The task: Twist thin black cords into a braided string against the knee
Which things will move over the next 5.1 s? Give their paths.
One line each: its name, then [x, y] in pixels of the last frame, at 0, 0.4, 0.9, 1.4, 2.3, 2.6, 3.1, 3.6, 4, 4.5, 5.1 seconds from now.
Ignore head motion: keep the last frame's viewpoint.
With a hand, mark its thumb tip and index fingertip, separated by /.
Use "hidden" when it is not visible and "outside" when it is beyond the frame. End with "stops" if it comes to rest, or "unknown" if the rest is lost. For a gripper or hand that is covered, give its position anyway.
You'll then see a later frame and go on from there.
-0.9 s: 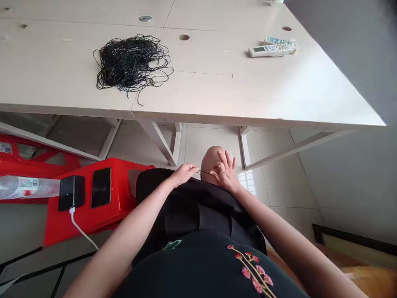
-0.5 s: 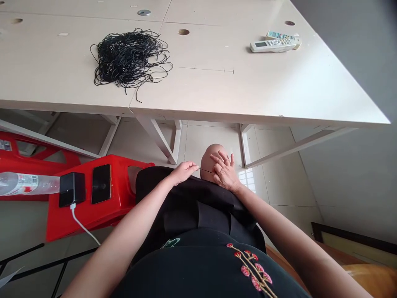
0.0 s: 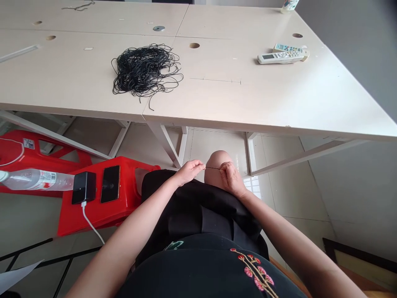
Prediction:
thin black twisted cord strands: [213, 168] [216, 161] [204, 166] [202, 170] [211, 173] [208, 164] [208, 154] [207, 154] [207, 157] [203, 155] [205, 149]
left hand: [206, 165]/[205, 170] [205, 158]/[204, 164] [206, 179]/[211, 162] [202, 173]/[202, 177] [204, 180]/[204, 180] [205, 168]/[203, 169] [206, 158]/[201, 161] [203, 149]/[197, 154] [198, 144]/[193, 146] [196, 142]/[193, 145] [192, 135]/[189, 137]
right hand: [222, 170]/[221, 173] [230, 164]/[233, 170] [218, 167]/[223, 176] [206, 173]/[212, 180] [215, 165]/[216, 171] [211, 167]/[214, 165] [213, 163]/[212, 167] [216, 163]/[216, 166] [218, 165]/[217, 169] [213, 164]/[211, 166] [227, 160]/[226, 160]

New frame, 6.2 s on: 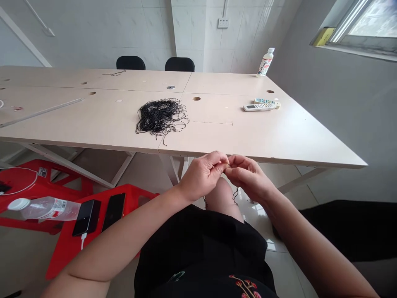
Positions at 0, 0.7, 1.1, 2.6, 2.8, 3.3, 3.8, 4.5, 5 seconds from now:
thin black twisted cord strands: [228, 170] [223, 171] [223, 170] [194, 123] [194, 123] [194, 123] [194, 109] [246, 175] [234, 186]
left hand: [227, 166]/[232, 169] [220, 164]/[226, 157] [217, 181]/[224, 159] [185, 122]/[185, 125] [185, 123]/[185, 125] [184, 123]/[184, 125] [194, 116]/[197, 104] [227, 174]/[226, 175] [231, 189]/[231, 184]
right hand: [224, 171]/[225, 170] [227, 171]/[227, 171] [233, 169]/[232, 172] [202, 123]/[202, 126] [202, 124]/[202, 126] [201, 123]/[203, 126] [195, 106]/[197, 115] [298, 185]/[302, 181] [238, 194]/[236, 189]

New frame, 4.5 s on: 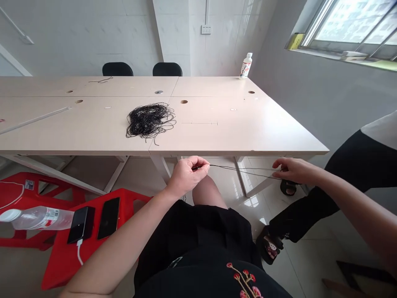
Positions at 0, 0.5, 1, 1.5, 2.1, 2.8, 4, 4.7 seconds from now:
thin black twisted cord strands: [228, 168] [215, 177] [212, 180] [210, 177] [208, 178] [209, 176] [215, 182] [221, 176]
left hand: [209, 167]/[209, 168] [213, 180]/[214, 176] [206, 179]/[208, 176] [205, 178]/[207, 172] [205, 179]/[207, 170] [210, 175]/[209, 175] [208, 171]/[204, 170] [215, 186]/[216, 179]
right hand: [273, 173]/[276, 170] [218, 182]/[217, 179] [221, 187]/[219, 177] [218, 178]/[218, 176] [216, 177]/[217, 176] [215, 174]/[214, 176] [234, 182]/[235, 187] [233, 167]/[237, 175]

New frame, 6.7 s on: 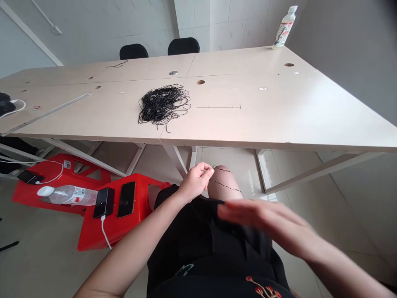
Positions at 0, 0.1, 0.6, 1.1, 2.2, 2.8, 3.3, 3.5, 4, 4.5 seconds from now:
thin black twisted cord strands: [222, 176] [223, 175] [221, 165] [233, 178] [214, 190] [211, 183] [210, 173] [209, 172] [212, 179] [216, 182]
left hand: [215, 168]/[212, 174] [216, 165]/[214, 170] [221, 164]/[218, 169] [236, 175]/[233, 179] [212, 188]/[212, 191] [207, 181]/[206, 184] [206, 171]/[205, 174] [205, 170]/[204, 173] [208, 180]/[208, 181] [213, 182]/[210, 185]

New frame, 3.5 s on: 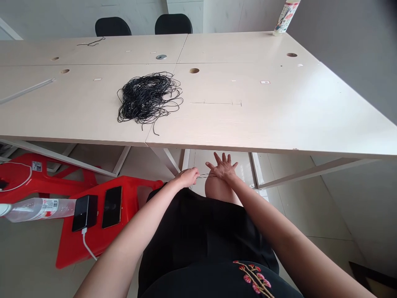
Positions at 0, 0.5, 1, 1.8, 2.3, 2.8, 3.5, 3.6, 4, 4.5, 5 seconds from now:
thin black twisted cord strands: [203, 176] [207, 185] [212, 189] [225, 198] [225, 212] [238, 203] [225, 204] [225, 204] [224, 203] [225, 203] [216, 204]
left hand: [200, 175]/[199, 178] [203, 186]/[203, 186] [209, 190]/[206, 192] [223, 200]/[223, 202] [223, 214]/[223, 215] [216, 208]/[215, 213] [213, 205]/[212, 209] stops
right hand: [208, 163]/[216, 153] [210, 168]/[212, 164] [214, 180]/[212, 179] [227, 204]/[226, 196] [230, 212]/[229, 214] [267, 196]/[266, 196] [239, 205]/[237, 208] [240, 202]/[240, 206] [236, 200]/[234, 199] [242, 205]/[240, 206] [218, 199]/[224, 180]

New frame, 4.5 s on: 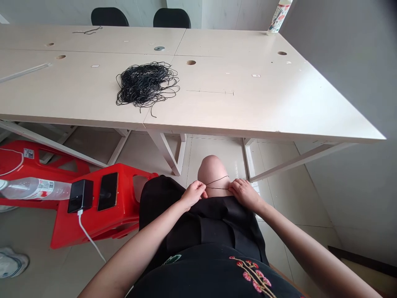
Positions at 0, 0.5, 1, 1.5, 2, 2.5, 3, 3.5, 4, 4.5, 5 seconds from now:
thin black twisted cord strands: [216, 185] [207, 186] [209, 185] [209, 175] [207, 170] [206, 168] [202, 163] [204, 169] [207, 170] [200, 171] [218, 191]
left hand: [205, 185]/[205, 190] [204, 185]/[202, 189] [204, 183]/[203, 186] [203, 175]/[202, 178] [200, 170]/[199, 172] [198, 165]/[198, 168] [198, 162]/[196, 165] [197, 167]/[196, 169] [198, 168]/[197, 171] [195, 168]/[194, 171] [211, 186]/[210, 190]
right hand: [231, 186]/[230, 189] [209, 181]/[216, 165] [211, 176]/[220, 161] [212, 166]/[218, 156] [209, 159]/[216, 148] [206, 154]/[213, 145] [205, 150]/[211, 146] [207, 156]/[214, 148] [209, 158]/[213, 150] [202, 171]/[203, 173] [224, 194]/[226, 199]

